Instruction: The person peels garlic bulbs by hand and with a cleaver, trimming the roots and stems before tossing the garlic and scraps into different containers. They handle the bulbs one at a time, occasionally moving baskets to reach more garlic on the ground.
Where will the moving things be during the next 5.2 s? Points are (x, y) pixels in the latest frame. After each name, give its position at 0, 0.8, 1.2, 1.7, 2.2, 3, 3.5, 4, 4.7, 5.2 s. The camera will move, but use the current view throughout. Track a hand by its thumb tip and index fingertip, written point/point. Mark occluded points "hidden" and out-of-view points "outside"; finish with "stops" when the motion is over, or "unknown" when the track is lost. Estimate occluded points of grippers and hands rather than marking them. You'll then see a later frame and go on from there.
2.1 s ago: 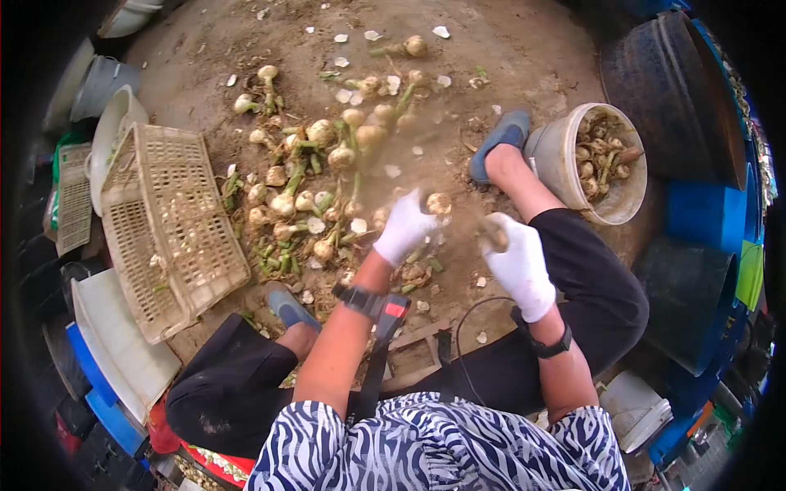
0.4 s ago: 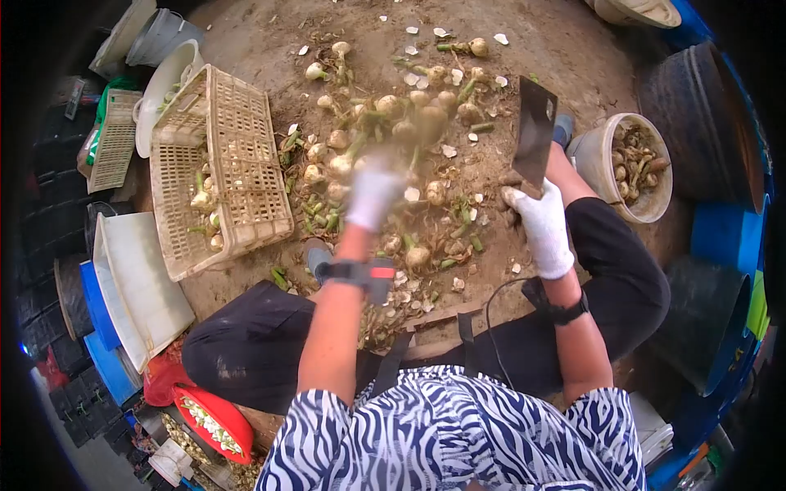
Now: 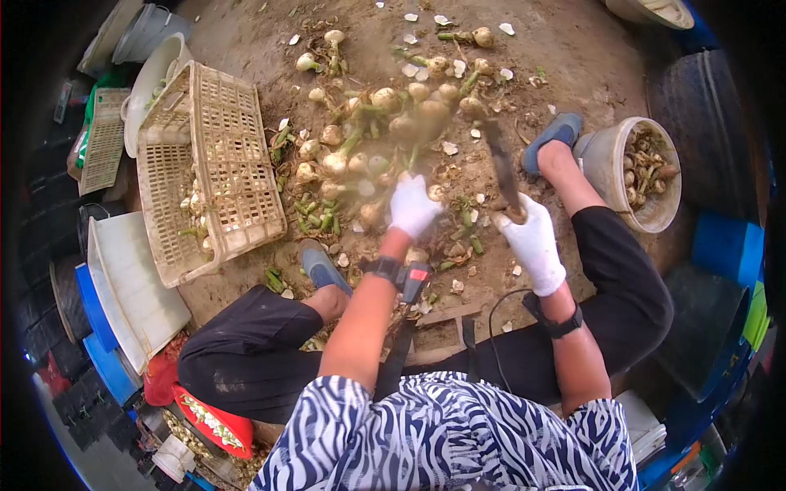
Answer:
metal cleaver: (502, 166) (402, 284) (424, 229) (450, 197) (487, 159) (512, 166) (403, 282) (463, 192) (508, 151) (477, 229)
garlic bulb: (436, 193) (422, 261) (397, 273) (373, 244) hidden hidden hidden hidden hidden hidden
garlic bulb: hidden hidden hidden hidden hidden (453, 215) (417, 243) (373, 243) hidden hidden
garlic bulb: (415, 257) (415, 257) (415, 257) (415, 257) (415, 257) (415, 257) (415, 257) (415, 257) (415, 257) (416, 218)
left hand: (438, 200)/(426, 186) (439, 263)/(427, 215) (429, 277)/(407, 228) (374, 215)/(387, 198) (352, 209)/(353, 199) (465, 241)/(448, 197) (435, 259)/(423, 221) (392, 248)/(385, 209) (405, 249)/(413, 232) (431, 240)/(417, 206)
right hand: (497, 216)/(497, 201) (471, 285)/(466, 276) (480, 246)/(473, 233) (453, 254)/(451, 238) (468, 233)/(467, 219) (484, 228)/(483, 205) (474, 278)/(464, 262) (473, 239)/(469, 220) (487, 220)/(485, 207) (478, 241)/(476, 221)

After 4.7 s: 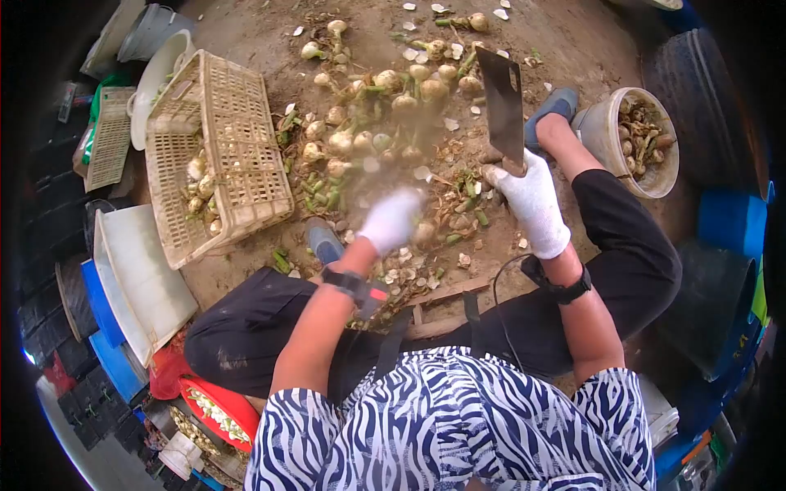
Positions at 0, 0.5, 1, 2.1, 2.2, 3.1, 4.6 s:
metal cleaver: (502, 107) (479, 183) (403, 232) (461, 143) (478, 121) (403, 214) (500, 182)
garlic bulb: (424, 231) (420, 181) (406, 197) (176, 175) (180, 176) hidden hidden
garlic bulb: hidden hidden hidden hidden hidden (419, 180) (209, 164)
left hand: (410, 216)/(417, 200) (435, 200)/(420, 171) (419, 208)/(409, 179) (188, 203)/(205, 169) (328, 183)/(332, 173) (429, 201)/(413, 161) (245, 155)/(221, 152)
right hand: (488, 171)/(485, 161) (481, 194)/(477, 175) (463, 225)/(455, 211) (468, 198)/(465, 192) (475, 185)/(470, 178) (472, 220)/(463, 210) (502, 190)/(500, 175)

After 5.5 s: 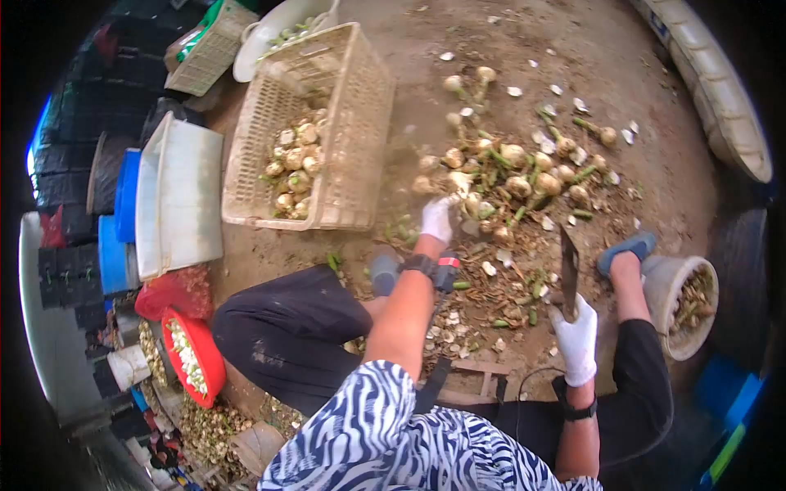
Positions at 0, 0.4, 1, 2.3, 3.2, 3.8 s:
metal cleaver: (569, 268) (605, 273) (549, 265) (554, 311) (546, 257) (616, 278)
garlic bulb: hidden hidden (525, 226) (497, 292) hidden hidden
left hand: (456, 196)/(453, 193) (493, 211)/(484, 195) (529, 239)/(529, 214) (510, 294)/(513, 259) (460, 211)/(457, 194) (563, 313)/(568, 262)
right hand: (554, 311)/(556, 298) (577, 313)/(582, 303) (565, 304)/(569, 287) (547, 325)/(549, 311) (547, 292)/(552, 277) (582, 303)/(580, 282)

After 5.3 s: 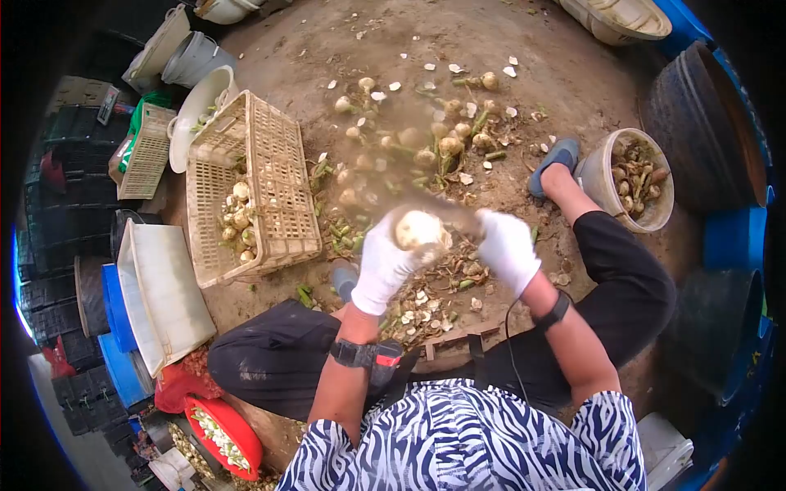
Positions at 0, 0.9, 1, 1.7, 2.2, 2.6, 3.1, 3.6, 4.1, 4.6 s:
metal cleaver: (442, 211) (489, 170) (496, 179) (496, 179) (501, 203) (455, 191) (430, 256) (416, 248) (455, 203) (472, 192)
garlic bulb: (419, 231) (224, 203) hidden hidden hidden hidden hidden hidden hidden hidden
garlic bulb: hidden hidden hidden hidden hidden hidden (429, 223) (413, 221) (407, 234) (226, 195)
left hand: (436, 247)/(415, 207) (293, 202)/(288, 191) (331, 196)/(323, 200) (383, 189)/(381, 188) (411, 176)/(406, 174) (439, 196)/(436, 179) (447, 245)/(440, 213) (434, 253)/(417, 215) (413, 225)/(409, 206) (327, 178)/(323, 167)
right hand: (487, 234)/(482, 225) (481, 222)/(478, 213) (485, 224)/(482, 215) (484, 224)/(483, 214) (493, 212)/(497, 200) (497, 232)/(496, 213) (486, 260)/(482, 249) (476, 249)/(466, 235) (471, 245)/(466, 232) (481, 234)/(480, 224)

